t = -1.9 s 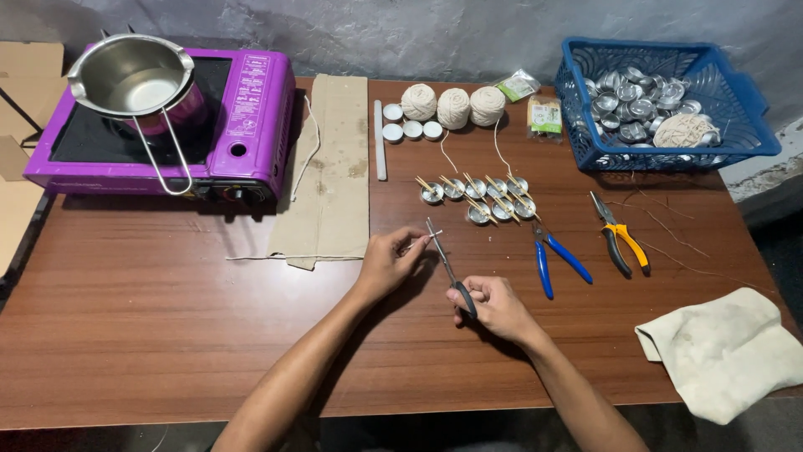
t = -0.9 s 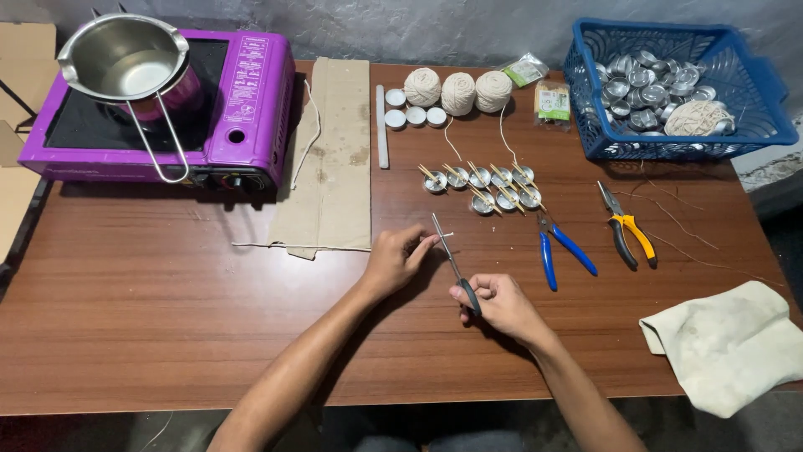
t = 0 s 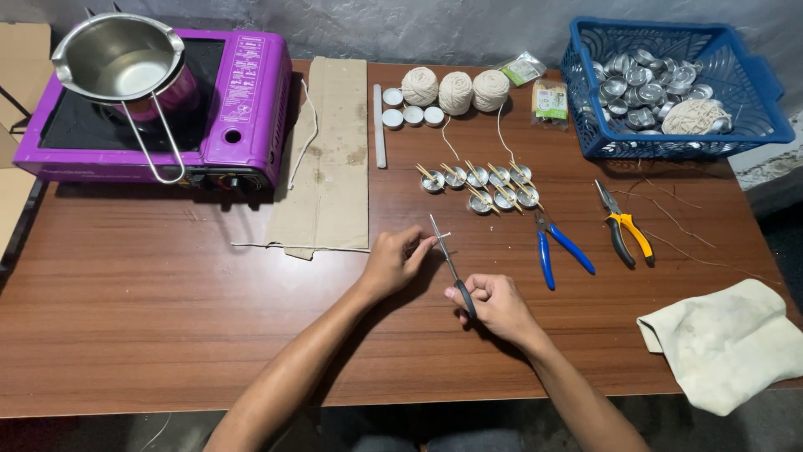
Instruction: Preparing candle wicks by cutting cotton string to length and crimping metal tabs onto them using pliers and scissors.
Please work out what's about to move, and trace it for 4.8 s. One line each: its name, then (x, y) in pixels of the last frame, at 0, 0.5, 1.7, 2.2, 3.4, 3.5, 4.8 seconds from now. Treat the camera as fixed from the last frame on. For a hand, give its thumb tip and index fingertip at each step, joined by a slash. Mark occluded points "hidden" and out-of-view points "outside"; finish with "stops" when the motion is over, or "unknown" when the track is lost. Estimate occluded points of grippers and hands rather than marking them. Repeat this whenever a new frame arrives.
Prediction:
black-handled scissors: (453, 269) (454, 269) (452, 268) (452, 268) (601, 232) (600, 233) hidden
long waxed cotton string: (326, 249) (328, 250) (333, 246) (330, 249) (263, 248) stops
left hand: (433, 242)/(432, 245) (437, 244)/(436, 247) (437, 246)/(439, 244) (435, 246)/(437, 244) (360, 212)/(366, 211) (362, 221)/(367, 229) (373, 230)/(383, 238)
right hand: (446, 293)/(458, 308) (446, 291)/(459, 307) (445, 288)/(457, 307) (444, 288)/(456, 308) (603, 253)/(622, 247) (599, 256)/(621, 251) (543, 126)/(551, 118)

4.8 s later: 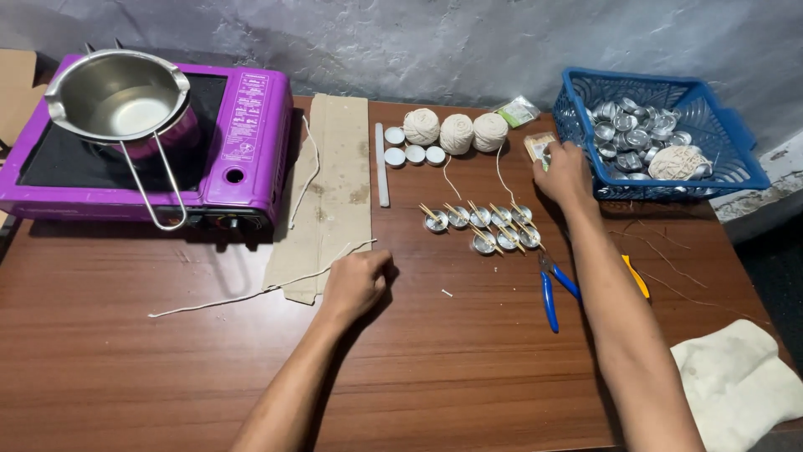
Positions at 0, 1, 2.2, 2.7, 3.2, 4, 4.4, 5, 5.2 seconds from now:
pair of wooden toothpicks: hidden hidden hidden (542, 181) (543, 185) (561, 201) (458, 291) stops
left hand: (375, 269)/(386, 277) (373, 266)/(384, 273) (371, 265)/(384, 268) (369, 265)/(385, 269) (368, 264)/(385, 269) (366, 263)/(384, 266) (400, 277)/(407, 253) (443, 297)/(451, 286) (440, 292)/(446, 283)
right hand: (537, 165)/(545, 157) (524, 148)/(531, 135) (546, 185)/(551, 182) (541, 189)/(545, 189) (544, 189)/(548, 188) (566, 219)/(569, 223) (481, 299)/(481, 299) stops

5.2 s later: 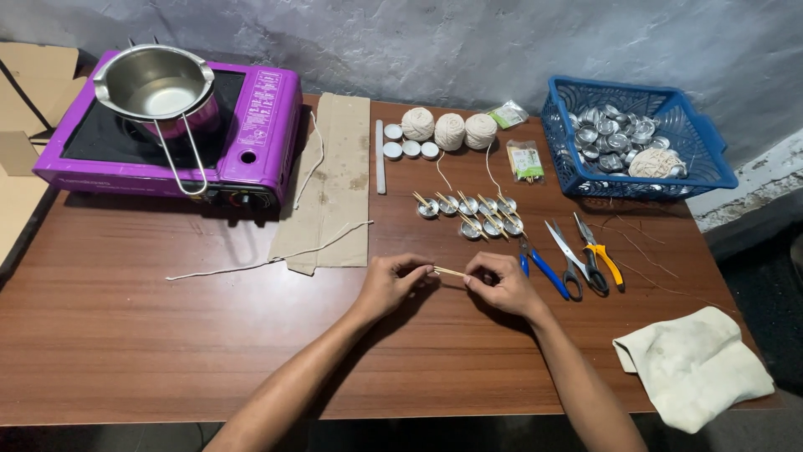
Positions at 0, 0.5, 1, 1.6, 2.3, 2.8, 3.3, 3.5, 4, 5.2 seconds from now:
short cut wick piece: (435, 272) (435, 272) (435, 272) (435, 272) (435, 272) (436, 272) (460, 252) (462, 250) (458, 254) (444, 261)
pair of wooden toothpicks: (449, 271) (451, 271) (447, 269) (437, 261) (436, 260) (434, 250) (432, 253) (435, 255) (441, 261) (438, 265)
left hand: (430, 268)/(436, 261) (435, 273)/(443, 267) (433, 273)/(438, 267) (424, 263)/(427, 258) (421, 266)/(424, 265) (418, 259)/(421, 260) (416, 260)/(415, 263) (422, 267)/(421, 266) (418, 279)/(421, 276) (418, 281)/(421, 279)
right hand: (467, 278)/(466, 277) (467, 275)/(466, 273) (462, 270)/(458, 268) (452, 264)/(448, 261) (452, 261)/(446, 257) (437, 278)/(443, 270) (464, 259)/(464, 258) (467, 257)/(467, 256) (465, 259)/(465, 259) (448, 266)/(450, 264)

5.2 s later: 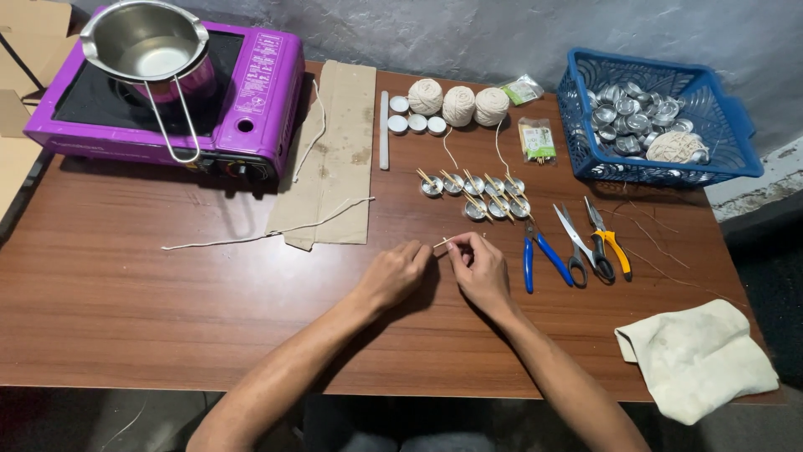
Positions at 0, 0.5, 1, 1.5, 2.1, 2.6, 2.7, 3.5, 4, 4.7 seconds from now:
right hand: (450, 247)/(452, 244) (448, 251)/(442, 242) (445, 260)/(439, 254) stops

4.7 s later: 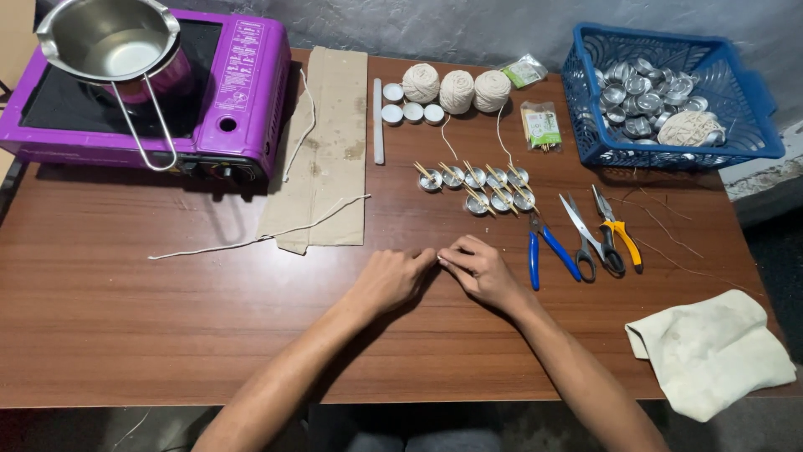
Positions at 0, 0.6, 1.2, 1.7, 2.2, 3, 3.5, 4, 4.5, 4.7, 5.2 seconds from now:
right hand: (442, 261)/(434, 256) (441, 261)/(433, 255) (471, 237)/(467, 228) (523, 213)/(520, 207) (550, 223)/(549, 216) (553, 228)/(554, 226) (560, 214)/(561, 214) (442, 270)/(442, 264) (442, 270)/(435, 268) stops

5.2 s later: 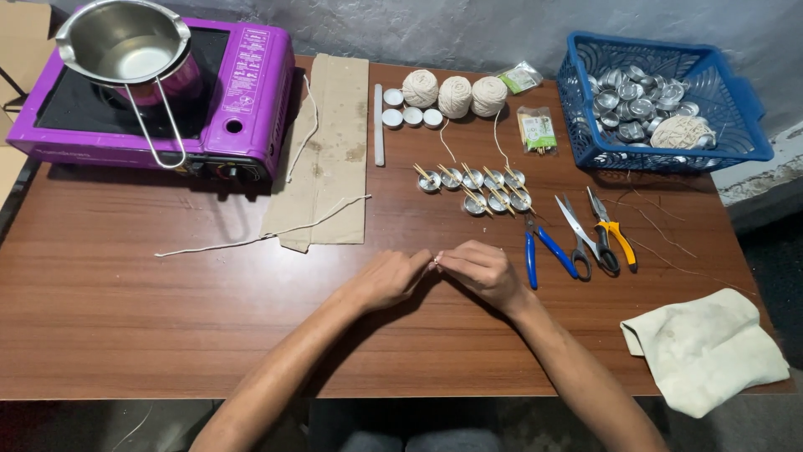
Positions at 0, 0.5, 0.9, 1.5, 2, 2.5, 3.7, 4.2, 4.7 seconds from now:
right hand: (441, 266)/(435, 262) (439, 265)/(434, 263) (442, 265)/(437, 264) (442, 263)/(436, 262) (556, 217)/(556, 212) (545, 218)/(548, 216) (442, 258)/(436, 240) (439, 264)/(435, 247) (441, 264)/(440, 247)

